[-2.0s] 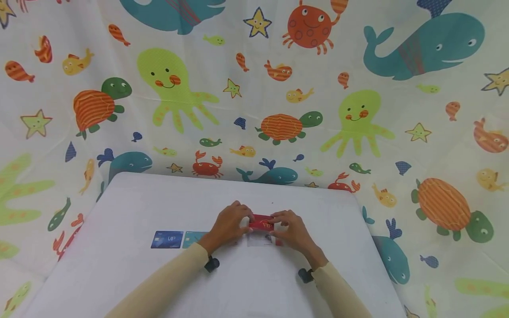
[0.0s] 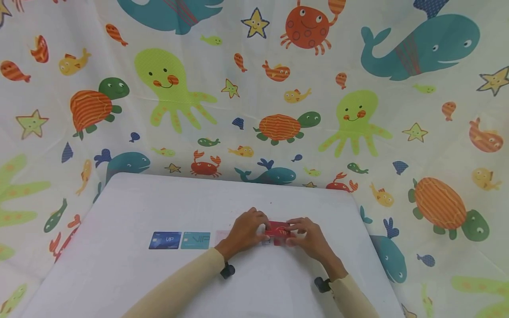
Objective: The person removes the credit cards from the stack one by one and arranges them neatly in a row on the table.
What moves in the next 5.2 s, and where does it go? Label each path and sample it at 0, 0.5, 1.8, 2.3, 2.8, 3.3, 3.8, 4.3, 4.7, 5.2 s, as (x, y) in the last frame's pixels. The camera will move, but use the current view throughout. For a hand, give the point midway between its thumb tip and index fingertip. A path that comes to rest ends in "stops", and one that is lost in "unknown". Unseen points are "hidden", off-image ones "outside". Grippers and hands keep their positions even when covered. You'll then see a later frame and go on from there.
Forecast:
red credit card: (278, 230) (283, 232) (295, 236) (299, 237) (300, 238) (301, 237) (305, 234) (308, 237) stops
left hand: (267, 233) (272, 235) (284, 239) (288, 240) (289, 241) (291, 241) (296, 238) (298, 240) stops
right hand: (281, 235) (286, 237) (298, 241) (302, 242) (302, 243) (305, 242) (310, 239) (312, 240) stops

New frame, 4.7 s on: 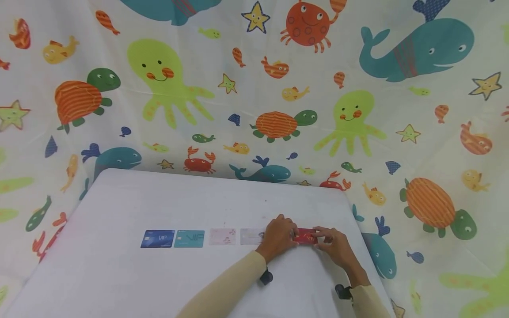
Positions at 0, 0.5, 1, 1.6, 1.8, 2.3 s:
left hand: (295, 239) (295, 239) (296, 240) (296, 240) (296, 240) (292, 228)
right hand: (309, 239) (309, 239) (308, 240) (308, 240) (309, 239) (308, 229)

